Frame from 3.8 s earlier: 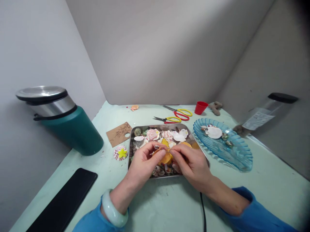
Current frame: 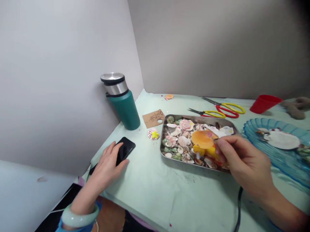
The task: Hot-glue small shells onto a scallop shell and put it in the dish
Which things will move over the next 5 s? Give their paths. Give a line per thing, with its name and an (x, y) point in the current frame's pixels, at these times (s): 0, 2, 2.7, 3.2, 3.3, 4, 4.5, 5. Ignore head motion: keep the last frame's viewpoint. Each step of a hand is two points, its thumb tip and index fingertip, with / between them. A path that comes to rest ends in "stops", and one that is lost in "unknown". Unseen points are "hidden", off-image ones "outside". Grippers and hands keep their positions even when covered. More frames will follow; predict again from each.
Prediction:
orange scallop shell: (203, 139) (201, 142) (201, 142) (198, 139) (198, 140) (201, 144) (200, 145) (199, 148)
left hand: (125, 157)/(122, 144) (202, 134)/(201, 140) (208, 135)/(204, 140) (207, 136)/(206, 139) (207, 136)/(205, 139) (207, 136)/(203, 140) (208, 136)/(205, 140) (204, 138)/(203, 143)

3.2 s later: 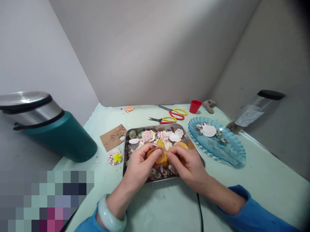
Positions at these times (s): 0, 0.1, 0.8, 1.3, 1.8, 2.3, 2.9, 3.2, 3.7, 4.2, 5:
orange scallop shell: (157, 155) (157, 155) (160, 159) (160, 160) (160, 163) (162, 164) (161, 164) (164, 163) (163, 163) (162, 166) (163, 162)
left hand: (163, 150)/(164, 152) (163, 150)/(163, 152) (163, 150)/(162, 154) (164, 150)/(163, 152) (162, 152)/(162, 157) (164, 153)/(166, 156) (162, 153)/(164, 158) (164, 154)/(167, 152) (163, 154)/(166, 152) (162, 154)/(163, 159) (164, 153)/(167, 153)

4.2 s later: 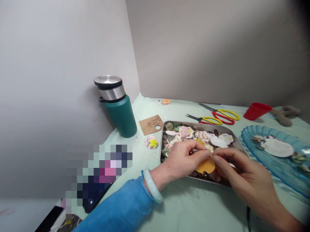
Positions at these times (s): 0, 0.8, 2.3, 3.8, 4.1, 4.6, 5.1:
orange scallop shell: (206, 164) (209, 161) (182, 137) (191, 144) (191, 144) (194, 146) (195, 147)
yellow hot glue gun: (200, 142) (200, 142) (209, 159) (233, 162) (233, 161) hidden hidden
left hand: (211, 152)/(209, 158) (214, 152)/(215, 154) (185, 126)/(182, 129) (198, 137)/(192, 139) (199, 137)/(192, 140) (201, 139)/(192, 140) (202, 140)/(193, 141)
right hand: (213, 157)/(212, 159) (218, 155)/(218, 159) (211, 166)/(214, 156) (222, 173)/(215, 167) (221, 171)/(211, 161) unknown

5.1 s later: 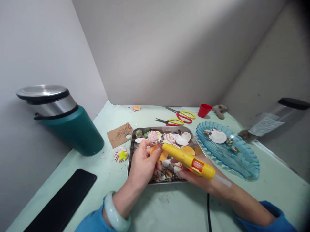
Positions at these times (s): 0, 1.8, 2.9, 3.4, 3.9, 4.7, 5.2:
orange scallop shell: (158, 153) (157, 151) (154, 146) (155, 147) (159, 149) (153, 147) (154, 148)
left hand: (163, 145)/(157, 147) (160, 143)/(156, 145) (157, 144)/(155, 142) (158, 145)/(160, 144) (162, 148)/(162, 154) (157, 141)/(156, 145) (158, 142)/(157, 147)

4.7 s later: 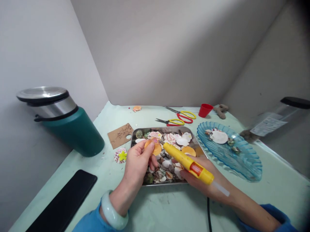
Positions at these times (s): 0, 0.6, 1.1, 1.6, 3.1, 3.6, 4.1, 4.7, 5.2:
orange scallop shell: (154, 148) (154, 149) (154, 150) (155, 152) (155, 152) (154, 153) (155, 155) (154, 154) (154, 151)
yellow hot glue gun: (188, 163) (188, 163) (187, 163) (187, 164) (187, 164) (191, 164) (195, 164) stops
left hand: (157, 142)/(157, 146) (158, 143)/(158, 147) (158, 143)/(157, 148) (159, 145)/(159, 151) (156, 146)/(159, 150) (158, 144)/(157, 150) (158, 148)/(157, 155) (159, 146)/(158, 153) (159, 143)/(160, 148)
right hand: (181, 170)/(189, 178) (181, 170)/(184, 175) (181, 170)/(182, 174) (181, 171)/(184, 176) (181, 171)/(182, 174) (182, 170)/(177, 171) (185, 174)/(175, 165) (186, 174)/(175, 166) unknown

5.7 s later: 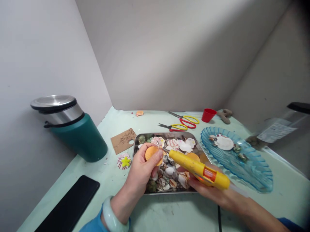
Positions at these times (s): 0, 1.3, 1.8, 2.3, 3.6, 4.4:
orange scallop shell: (154, 155) (156, 158) (157, 158) (157, 160) (172, 170) (173, 171)
yellow hot glue gun: (199, 169) (196, 171) (195, 172) (195, 172) (204, 166) (199, 167)
left hand: (164, 150)/(158, 151) (161, 150)/(160, 150) (164, 152)/(162, 142) (160, 149)/(159, 146) (176, 167)/(177, 159) (181, 166)/(178, 171)
right hand: (188, 180)/(177, 171) (188, 180)/(183, 178) (188, 180)/(189, 185) (187, 179)/(185, 181) (188, 171)/(194, 182) (186, 173)/(193, 184)

